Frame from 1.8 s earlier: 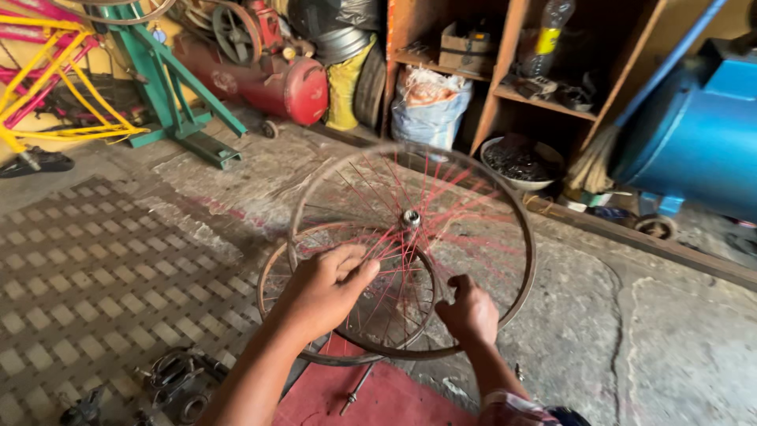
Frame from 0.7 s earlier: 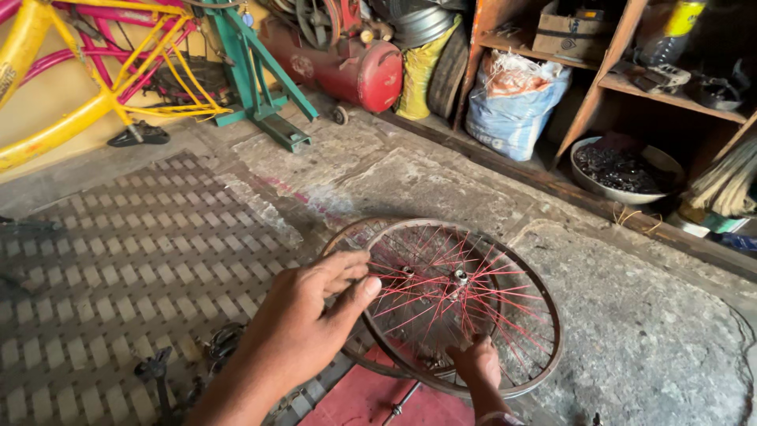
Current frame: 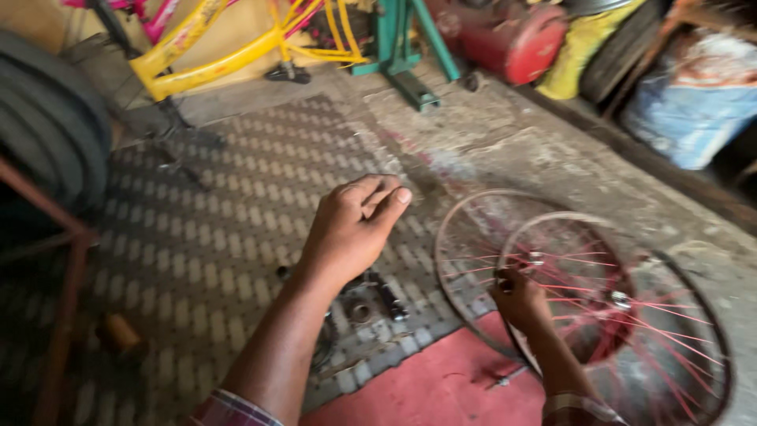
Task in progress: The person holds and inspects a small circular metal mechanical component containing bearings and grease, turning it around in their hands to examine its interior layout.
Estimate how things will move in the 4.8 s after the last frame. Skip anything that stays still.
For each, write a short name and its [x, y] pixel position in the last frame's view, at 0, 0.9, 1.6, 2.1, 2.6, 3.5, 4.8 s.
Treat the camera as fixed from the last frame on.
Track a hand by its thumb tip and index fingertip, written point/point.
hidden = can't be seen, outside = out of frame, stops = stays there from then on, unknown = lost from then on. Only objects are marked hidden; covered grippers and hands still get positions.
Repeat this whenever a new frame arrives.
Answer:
small round metal bearing cup: hidden hidden hidden hidden [348, 168] outside outside
small round metal bearing cup: hidden hidden hidden hidden [358, 205] outside hidden
left hand: [402, 196]/[392, 200] [232, 219]/[244, 222] [220, 239]/[240, 244] [221, 240]/[227, 237] [328, 179]/[374, 186] outside outside
right hand: [491, 287]/[500, 273] [323, 322]/[314, 310] [257, 292]/[259, 298] [269, 281]/[271, 283] [353, 229]/[349, 188] outside outside

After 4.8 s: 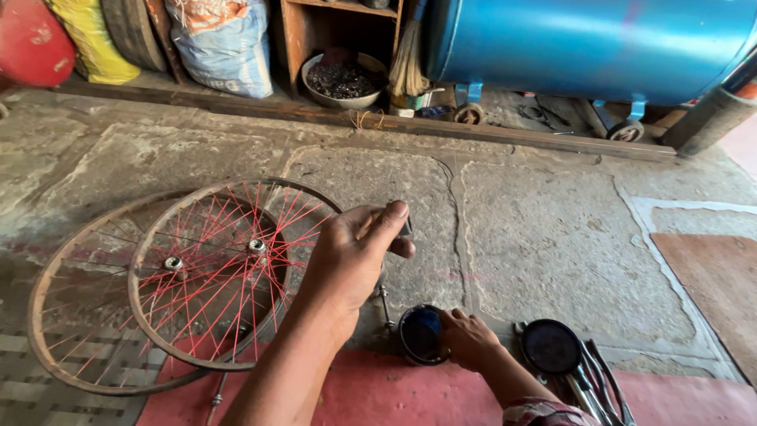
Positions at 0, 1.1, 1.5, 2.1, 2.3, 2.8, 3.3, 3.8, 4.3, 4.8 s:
small round metal bearing cup: [406, 222] [535, 217] [450, 195] [380, 183] [379, 181] [342, 199] [185, 266] [159, 273] [173, 259] [148, 248]
small round metal bearing cup: hidden [506, 277] [434, 240] [365, 226] [362, 226] [321, 270] [160, 382] [137, 370] [161, 344] [132, 328]
left hand: [402, 207]/[408, 228] [523, 191]/[541, 227] [433, 170]/[448, 207] [364, 157]/[384, 195] [361, 156]/[379, 198] [307, 151]/[348, 214] [86, 228]/[220, 235] [92, 237]/[154, 308] [98, 224]/[186, 268] [75, 211]/[167, 259]
right hand: [451, 359]/[440, 347] [577, 248]/[608, 166] [468, 211]/[498, 140] [403, 192]/[414, 141] [411, 192]/[407, 150] [380, 243]/[350, 183] [250, 350]/[196, 268] [245, 287]/[215, 211] [208, 300]/[182, 241] [211, 308]/[165, 246]

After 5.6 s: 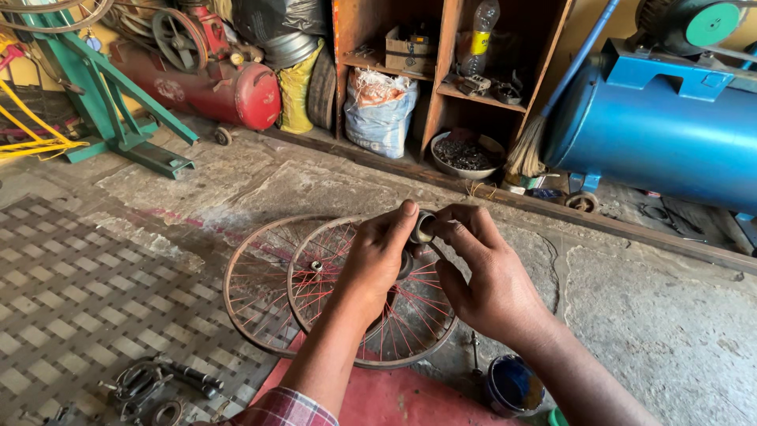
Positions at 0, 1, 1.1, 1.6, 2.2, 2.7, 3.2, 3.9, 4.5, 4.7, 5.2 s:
small round metal bearing cup: [423, 227] [424, 228] [426, 229] [428, 223] [430, 229] [418, 221] [426, 231] [446, 229] [414, 221] [415, 226] [434, 232]
left hand: [411, 206]/[423, 235] [408, 206]/[426, 238] [410, 207]/[430, 239] [415, 213]/[426, 229] [410, 214]/[431, 238] [405, 207]/[418, 229] [410, 207]/[426, 240] [424, 216]/[444, 231] [399, 199]/[420, 230] [406, 200]/[407, 241] [427, 211]/[422, 244]
right hand: [445, 268]/[429, 227] [456, 258]/[449, 221] [456, 263]/[441, 226] [442, 270]/[429, 233] [439, 258]/[446, 196] [452, 262]/[427, 232] [475, 259]/[435, 226] [438, 253]/[463, 195] [464, 271]/[422, 218] [466, 261]/[427, 239] [469, 262]/[454, 239]

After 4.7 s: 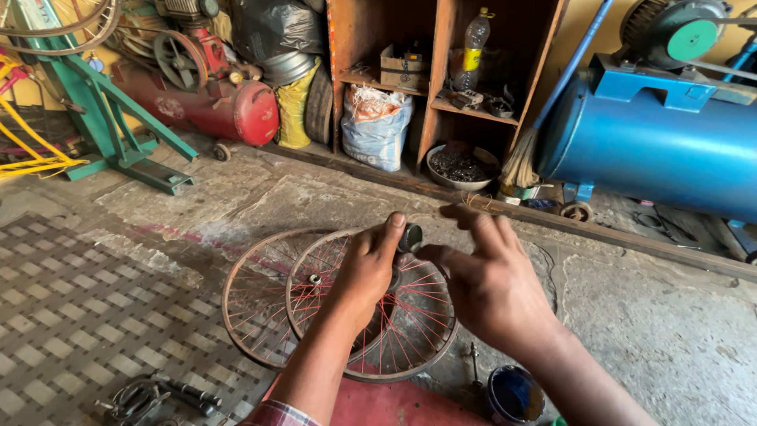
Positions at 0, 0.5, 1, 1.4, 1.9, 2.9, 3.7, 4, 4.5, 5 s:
small round metal bearing cup: [409, 238] [428, 243] [421, 241] [422, 220] [420, 229] [425, 227] [448, 233] [422, 238] [424, 244] [424, 222]
small round metal bearing cup: [394, 278] [408, 283] [405, 283] [399, 275] [401, 274] [399, 278] [411, 287] [408, 283] [401, 285] [400, 277]
left hand: [400, 212]/[401, 253] [421, 223]/[416, 255] [404, 216]/[421, 255] [406, 224]/[421, 208] [399, 224]/[418, 220] [402, 225]/[423, 229] [418, 235]/[434, 235] [398, 220]/[427, 246] [406, 219]/[423, 252] [408, 227]/[420, 206]
right hand: [459, 272]/[421, 250] [462, 272]/[447, 250] [461, 273]/[424, 237] [452, 268]/[428, 233] [446, 274]/[449, 196] [473, 263]/[444, 230] [442, 256]/[453, 210] [449, 274]/[432, 205] [475, 265]/[430, 244] [439, 287]/[421, 237]

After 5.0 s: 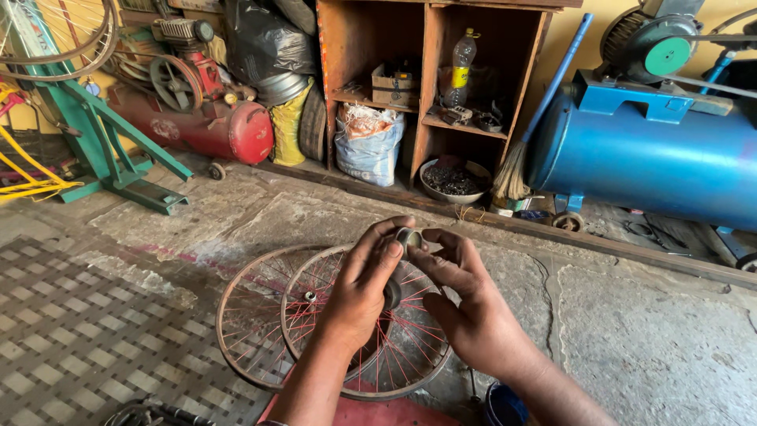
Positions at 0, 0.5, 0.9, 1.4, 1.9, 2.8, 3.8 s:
small round metal bearing cup: [409, 241] [444, 249] [467, 302] [465, 365] [464, 418] stops
small round metal bearing cup: [390, 295] [405, 290] [435, 285] [474, 279] [514, 272] [513, 276] [499, 224]
left hand: [397, 244]/[409, 223] [399, 236]/[418, 243] [424, 261]/[417, 249] [495, 271]/[484, 284] [511, 266]/[515, 271] [508, 269]/[509, 273] [470, 198]/[495, 245]
right hand: [429, 303]/[410, 254] [436, 263]/[453, 223] [460, 303]/[464, 274] outside/[442, 407] [514, 374]/[497, 359] [538, 403]/[519, 394] [526, 308]/[529, 210]

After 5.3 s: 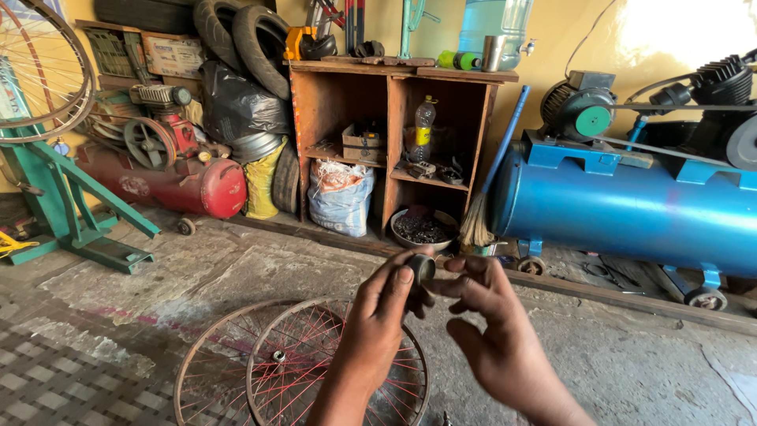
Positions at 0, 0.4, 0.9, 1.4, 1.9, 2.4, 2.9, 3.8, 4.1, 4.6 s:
small round metal bearing cup: [421, 270] [436, 289] [399, 272] [414, 279] [421, 276] [461, 298] [478, 303] [470, 293] [455, 275] [441, 277]
dark blue grease tub: [473, 424] [473, 424] [473, 424] [473, 424] [473, 424] outside outside outside stops
left hand: [409, 268]/[430, 253] [417, 276]/[436, 291] [380, 254]/[395, 293] [396, 262]/[421, 277] [409, 277]/[421, 262] [456, 297]/[462, 292] [476, 299]/[480, 296] [454, 278]/[469, 307] [435, 273]/[449, 254] [420, 275]/[443, 256]
right hand: [447, 324]/[432, 286] [433, 313]/[450, 254] [457, 318]/[417, 296] [455, 319]/[422, 279] [479, 312]/[484, 277] outside outside [519, 328]/[522, 307] [482, 302]/[475, 263] [460, 330]/[442, 274]

